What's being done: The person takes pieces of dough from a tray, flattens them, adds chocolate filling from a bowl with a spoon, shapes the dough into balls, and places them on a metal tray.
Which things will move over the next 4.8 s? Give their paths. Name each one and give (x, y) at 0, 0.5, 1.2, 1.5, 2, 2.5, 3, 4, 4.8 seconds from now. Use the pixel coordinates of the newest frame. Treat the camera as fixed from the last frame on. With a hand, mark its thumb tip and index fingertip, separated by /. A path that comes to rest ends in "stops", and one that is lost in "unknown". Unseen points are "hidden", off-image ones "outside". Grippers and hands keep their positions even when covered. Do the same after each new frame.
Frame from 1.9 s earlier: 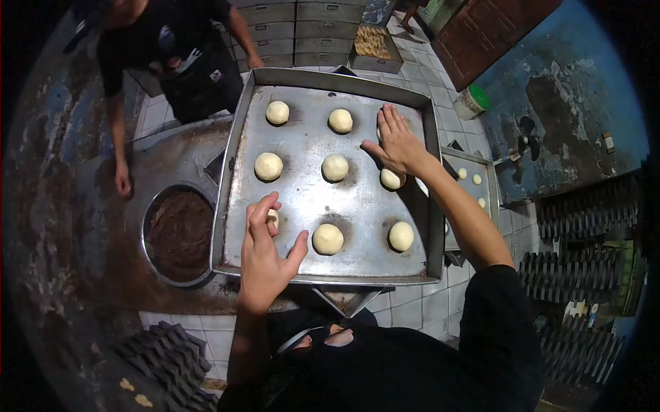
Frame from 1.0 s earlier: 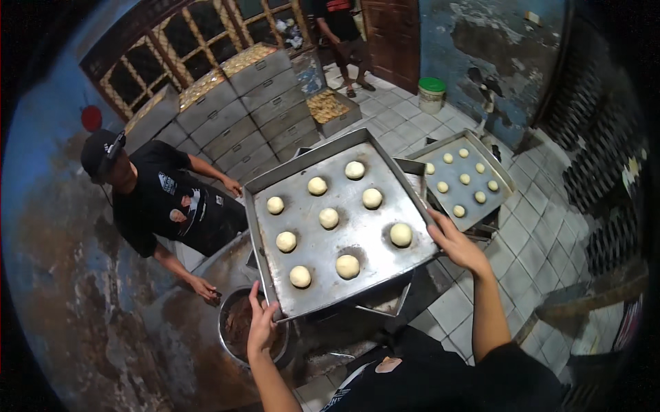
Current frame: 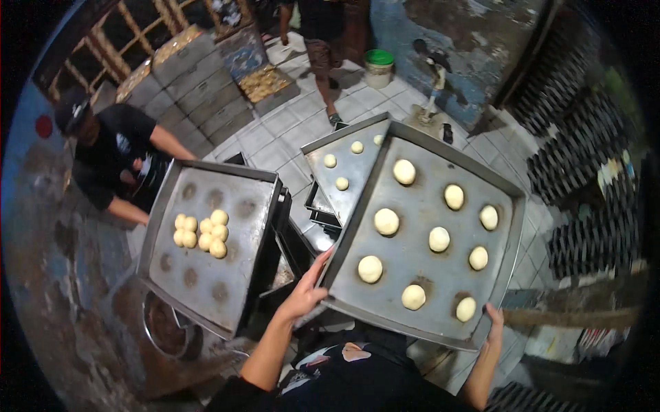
metal baking tray with nine dough balls: (428, 235) (389, 167) (371, 179) stops
pale dough ball: (218, 248) (218, 248) (218, 248) (218, 248) (230, 233) (213, 293) (173, 341) (163, 373) (163, 367)
metal spoon: (233, 355) (233, 355) (233, 355) (233, 355) hidden hidden hidden (178, 352) (147, 367)
left hand: (326, 296)/(333, 248) (337, 239)/(317, 220) (309, 327)/(307, 314) (273, 367)/(274, 351) (218, 370)/(207, 352) (183, 320)/(190, 302) (150, 324)/(168, 332) (162, 372)/(169, 369) (153, 370)/(167, 360)
right hand: (488, 304)/(487, 295) (447, 203)/(445, 201) (449, 196)/(378, 189) (287, 317)/(279, 286) (236, 249)/(232, 235) (208, 285)/(210, 284) (167, 324)/(174, 327) (197, 348)/(195, 343) (173, 363)/(163, 361)

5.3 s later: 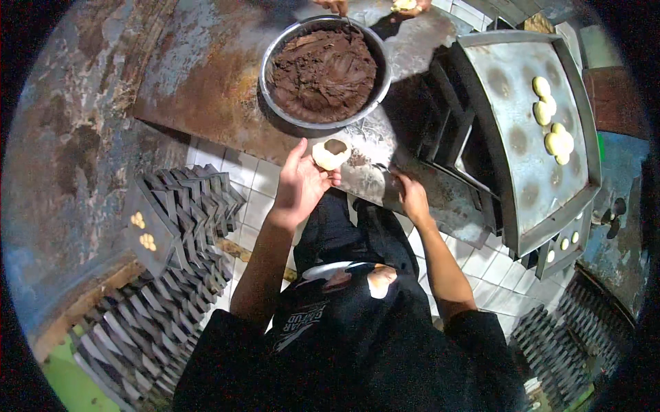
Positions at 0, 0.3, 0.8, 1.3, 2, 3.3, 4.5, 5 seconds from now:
pale dough ball: (331, 153) (374, 196) (360, 213) (317, 236) (284, 215) (532, 221) (526, 198) (526, 198)
pale dough ball: (541, 113) (541, 113) (541, 113) (541, 113) (541, 113) (541, 113) (536, 110) (520, 167)
left hand: (299, 140)/(340, 149) (342, 166)/(368, 171) (365, 219)/(373, 197) (311, 213)/(331, 205) (286, 206)/(307, 188) (533, 229)/(550, 196) (527, 182)/(540, 145) (524, 118)/(519, 150)
right hand: (399, 191)/(397, 175) (369, 224)/(369, 162) (367, 219)/(370, 198) (306, 264)/(308, 227) (293, 235)/(297, 204) (531, 235)/(547, 209) (536, 110)/(534, 104) (525, 142)/(522, 145)

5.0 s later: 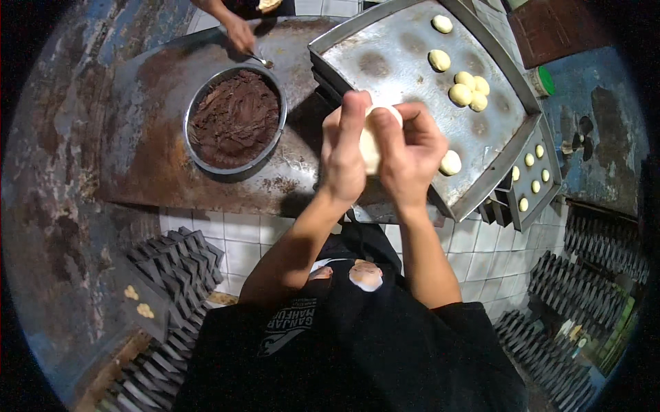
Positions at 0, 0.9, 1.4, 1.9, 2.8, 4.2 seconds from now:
pale dough ball: (373, 139) (213, 201) (198, 210) (216, 184) (322, 214) (449, 222)
metal spoon: hidden (313, 196) (254, 141) (218, 180) hidden hidden
left hand: (341, 93)/(373, 123) (225, 208)/(216, 197) (211, 210)/(201, 202) (231, 186)/(221, 175) (338, 243)/(339, 213) (477, 231)/(477, 202)
right hand: (374, 112)/(380, 116) (327, 203)/(327, 197) (253, 155)/(261, 154) (251, 189)/(223, 177) (333, 224)/(332, 202) (441, 226)/(439, 193)

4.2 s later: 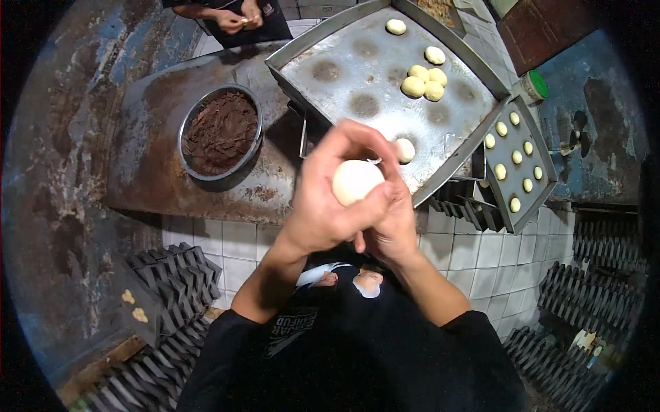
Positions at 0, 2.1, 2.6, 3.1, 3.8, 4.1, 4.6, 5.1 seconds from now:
pale dough ball: (357, 182) hidden (359, 106) stops
pale dough ball: (412, 88) (308, 109) (262, 195) (196, 208) (195, 201) (206, 185) (239, 186) (293, 185)
metal spoon: hidden hidden hidden (267, 187) (229, 167) (194, 178) hidden hidden
left hand: (389, 187)/(379, 154) (268, 82)/(298, 102) (270, 203)/(262, 177) (210, 204)/(207, 205) (205, 202)/(201, 198) (217, 185)/(210, 177) (248, 193)/(250, 183) (297, 201)/(303, 177)
right hand: (361, 194)/(361, 164) (299, 88)/(301, 98) (251, 126)/(241, 159) (283, 194)/(282, 187) (244, 160)/(243, 161) (229, 187)/(206, 176) (264, 206)/(264, 173) (299, 196)/(301, 161)

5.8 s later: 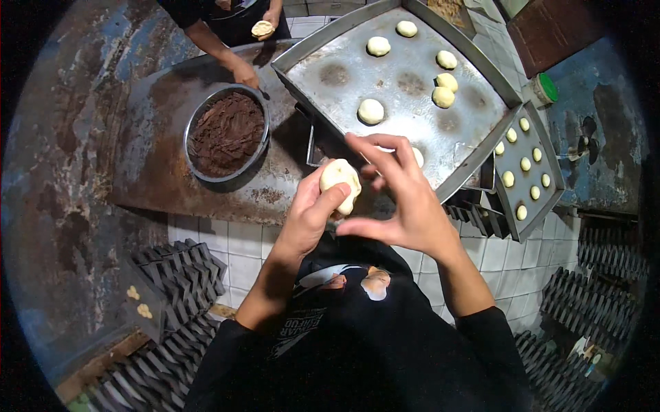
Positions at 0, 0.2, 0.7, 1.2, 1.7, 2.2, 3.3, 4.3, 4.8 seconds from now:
pale dough ball: (340, 184) (347, 184) (381, 184) (350, 118) (340, 90) (334, 72) stops
pale dough ball: (443, 97) (443, 97) (443, 97) (443, 97) (443, 97) (443, 95) (233, 156) (191, 200) (195, 196)
metal spoon: hidden hidden (311, 203) (311, 203) (311, 203) (311, 203) (311, 203) (244, 155) (233, 166)
left hand: (350, 186)/(355, 172) (342, 173)/(351, 159) (416, 196)/(412, 156) (371, 117)/(339, 81) (289, 155)/(240, 121) (298, 163)/(261, 128) (216, 128)/(240, 139) (201, 202)/(191, 194) (205, 198)/(196, 190)
right hand: (351, 203)/(351, 151) (355, 193)/(354, 163) (377, 178)/(381, 154) (342, 135)/(337, 95) (321, 91)/(318, 60) (439, 94)/(438, 82) (223, 119)/(228, 146) (256, 156)/(253, 151) (250, 156)/(249, 156)

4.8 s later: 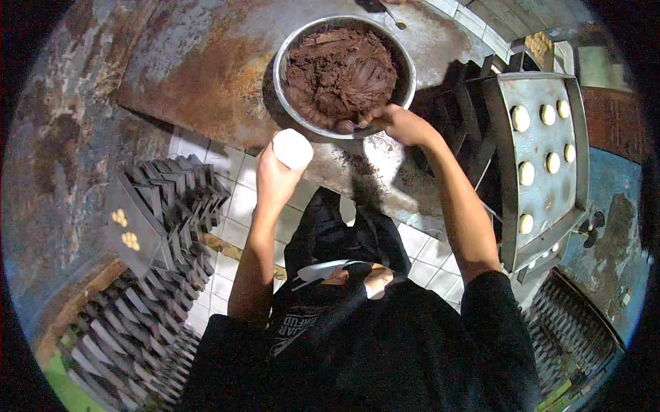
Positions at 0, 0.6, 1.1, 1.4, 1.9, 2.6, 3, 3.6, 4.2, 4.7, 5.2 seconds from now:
pale dough ball: (293, 149) (354, 147) (449, 232) (498, 246) (526, 255) (536, 256) (549, 282) (556, 231) (555, 217) (554, 207) (554, 207)
metal spoon: (353, 128) (392, 169) hidden hidden hidden hidden hidden hidden (429, 219) stops
left hand: (309, 157)/(294, 140) (372, 155)/(365, 142) (441, 245)/(442, 222) (491, 252)/(492, 235) (524, 257)/(522, 239) (547, 258)/(554, 238) (559, 289)/(577, 269) (544, 247)/(570, 215) (496, 204)/(506, 165) (491, 216)/(501, 185) (495, 216)/(505, 198)
right hand: (380, 126)/(372, 123) (405, 198)/(404, 181) (447, 253)/(458, 216) (502, 264)/(509, 230) (527, 267)/(534, 247) (531, 268)/(536, 241) (538, 303)/(544, 285) (555, 240)/(562, 225) (549, 191)/(552, 174) (541, 251)/(540, 247) (468, 296)/(468, 297)

